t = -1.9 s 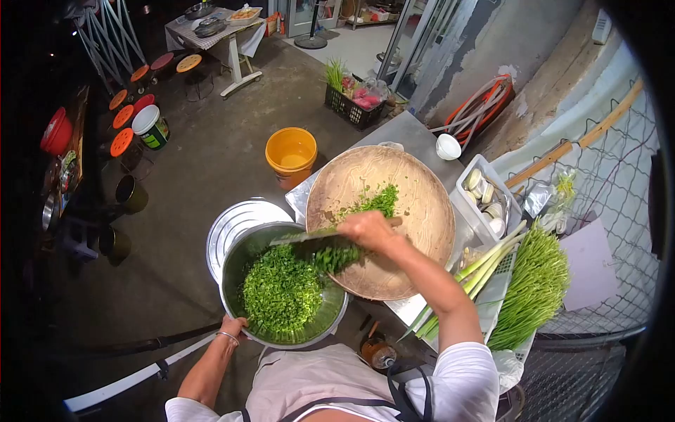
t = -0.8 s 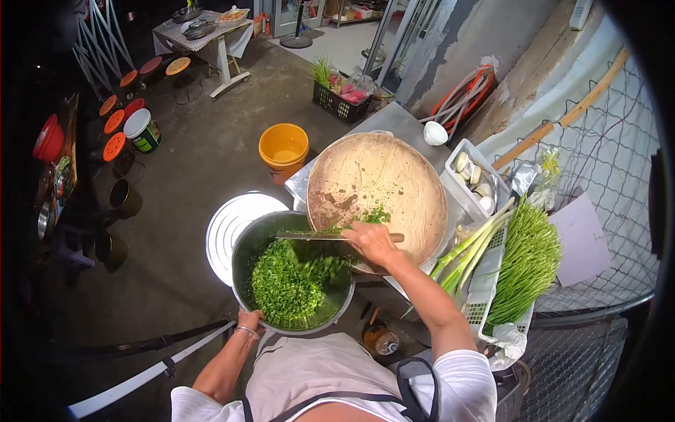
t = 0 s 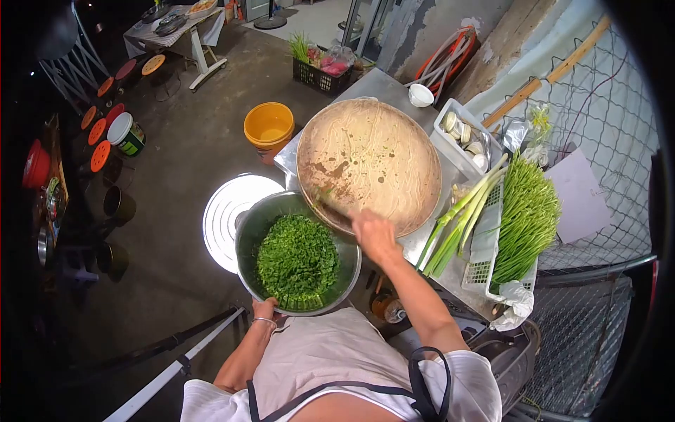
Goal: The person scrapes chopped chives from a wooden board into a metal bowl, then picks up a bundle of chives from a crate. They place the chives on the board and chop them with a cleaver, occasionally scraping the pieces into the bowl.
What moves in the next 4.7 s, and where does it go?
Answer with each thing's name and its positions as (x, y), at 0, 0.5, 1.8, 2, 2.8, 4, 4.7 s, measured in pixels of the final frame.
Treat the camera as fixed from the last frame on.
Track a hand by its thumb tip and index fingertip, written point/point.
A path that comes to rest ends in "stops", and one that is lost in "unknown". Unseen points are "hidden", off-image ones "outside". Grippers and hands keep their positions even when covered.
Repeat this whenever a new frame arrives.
metal bowl: (297, 255) (291, 258) (250, 222) (251, 220) (283, 219) stops
cleaver with wooden handle: (343, 209) (334, 204) (394, 170) (403, 174) stops
bundle of chives: hidden hidden hidden hidden (524, 260) (532, 251) (530, 247)
left hand: (276, 301)/(265, 289) (276, 305)/(267, 299) (255, 261)/(259, 265) (250, 264)/(252, 267) (312, 208)/(302, 201) (514, 251)/(510, 226) (523, 258)/(515, 230)
right hand: (357, 222)/(355, 218) (357, 225)/(359, 222) (394, 181)/(397, 184) (406, 193)/(421, 182) (530, 299)/(532, 294) (548, 252)/(546, 254) (542, 246)/(530, 244)

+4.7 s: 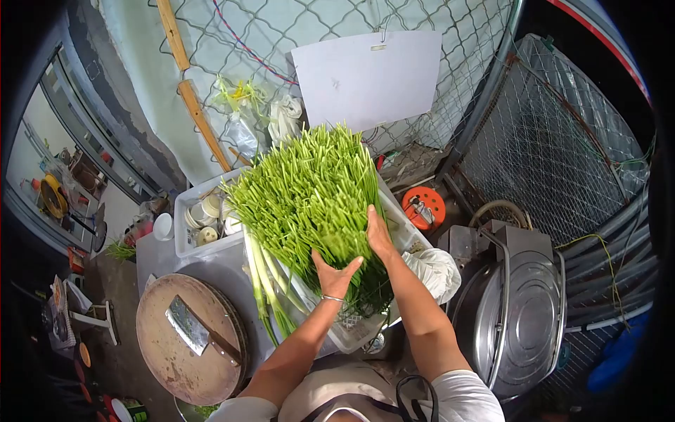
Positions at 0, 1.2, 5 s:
bundle of chives: (346, 245) (311, 277) (344, 274)
left hand: (358, 258)/(317, 245) (320, 279)/(293, 271) (361, 298)/(331, 256)
right hand: (371, 206)/(362, 213) (365, 216)/(384, 212) unknown

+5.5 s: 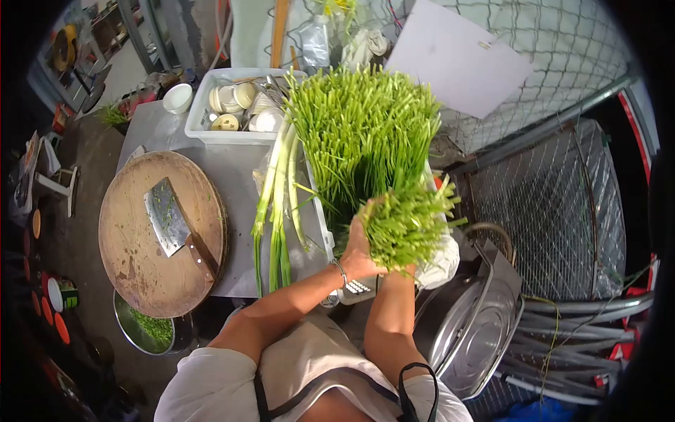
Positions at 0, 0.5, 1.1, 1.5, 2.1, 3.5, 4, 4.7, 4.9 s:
bundle of chives: (406, 228) (364, 189) (360, 192) (430, 209) (471, 207) (92, 271) (134, 264) stops
left hand: (408, 258)/(395, 206) (377, 212)/(357, 188) (367, 211)/(356, 194) (415, 246)/(403, 196) (446, 251)/(430, 190) (81, 230)/(89, 195) (129, 235)/(118, 213) unknown

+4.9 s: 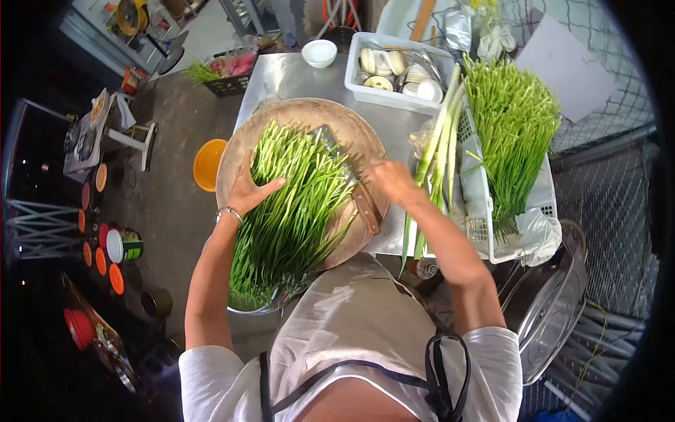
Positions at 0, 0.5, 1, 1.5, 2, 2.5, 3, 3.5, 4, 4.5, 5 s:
cleaver with wooden handle: (340, 167) (340, 167) (340, 167) (340, 167) (340, 167) (330, 169) (328, 142) (297, 127) (293, 139) (285, 139) (286, 130)
bundle of chives: (287, 211) (281, 210) (281, 209) (281, 211) (277, 214) (285, 221) (282, 223) stops
left hand: (282, 183)/(246, 151) (251, 158)/(243, 153) (276, 182)/(248, 153) (289, 190)/(259, 149) (305, 211)/(258, 163) (302, 210)/(253, 179) (308, 208)/(248, 175) (299, 201)/(253, 170) (300, 204)/(263, 167) (297, 201)/(257, 165) (297, 203)/(253, 162)
right hand: (378, 175)/(375, 173) (347, 144)/(342, 138) (291, 301)/(281, 299) (301, 219)/(307, 215) (309, 218)/(304, 220) (350, 199)/(357, 174) (358, 160)/(360, 149) (334, 132)/(326, 119) (324, 145)/(323, 137) (316, 143)/(315, 136) (316, 132)/(314, 122)

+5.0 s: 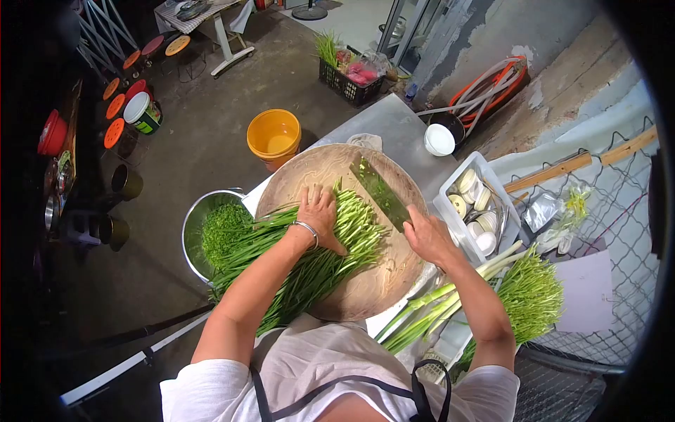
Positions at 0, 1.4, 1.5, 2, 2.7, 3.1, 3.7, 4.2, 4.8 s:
cleaver with wooden handle: (386, 199) (374, 200) (370, 200) (377, 199) (369, 203) (365, 198) (383, 190) (373, 214) (369, 202)
left hand: (339, 255)/(331, 190) (341, 248)/(338, 195) (341, 246)/(338, 194) (343, 250)/(335, 196) (344, 248)/(330, 196) (344, 252)/(330, 198) (344, 251)/(325, 194) (344, 252)/(331, 204) (345, 250)/(330, 207)
right hand: (406, 225)/(410, 215) (399, 226)/(403, 217) (394, 223)/(397, 215) (400, 223)/(405, 213) (392, 228)/(395, 218) (385, 223)/(390, 215) (402, 207)/(407, 198) (396, 245)/(403, 234) (387, 229)/(393, 219)

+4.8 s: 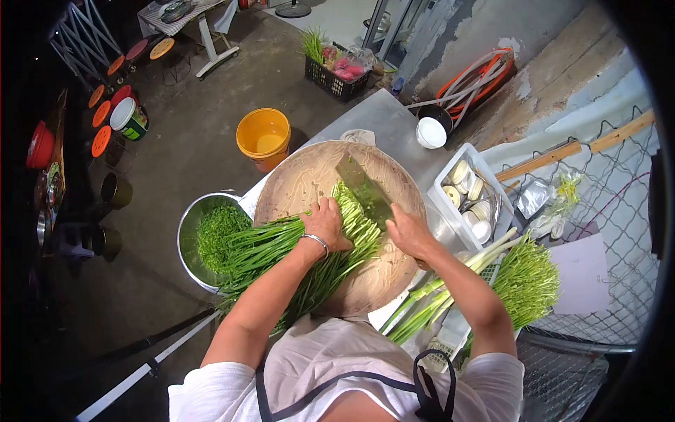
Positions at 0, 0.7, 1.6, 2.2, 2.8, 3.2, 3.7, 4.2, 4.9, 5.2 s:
cleaver with wooden handle: (370, 197) (356, 199) (372, 216) (349, 198) (368, 220) (347, 200) (369, 223) (340, 202) (368, 227) (356, 222)
bundle of chives: (302, 253) (299, 258) (299, 261) (294, 260) (296, 262) (294, 260) (296, 264) (285, 261) (295, 266) (291, 265)
left hand: (347, 246)/(330, 204) (346, 247)/(331, 206) (346, 246)/(325, 207) (348, 246)/(328, 206) (347, 244)/(325, 212) (347, 246)/(326, 209) (341, 250)/(318, 213) (342, 249)/(319, 210) (340, 249)/(314, 214) (340, 249)/(318, 216)
right hand: (389, 223)/(394, 213) (374, 231)/(380, 223) (396, 243)/(402, 232) (364, 231)/(372, 221) (391, 244)/(398, 234) (363, 235)/(370, 227) (394, 251)/(402, 240) (359, 235)/(367, 228) (393, 256)/(401, 245) (380, 245)/(387, 236)

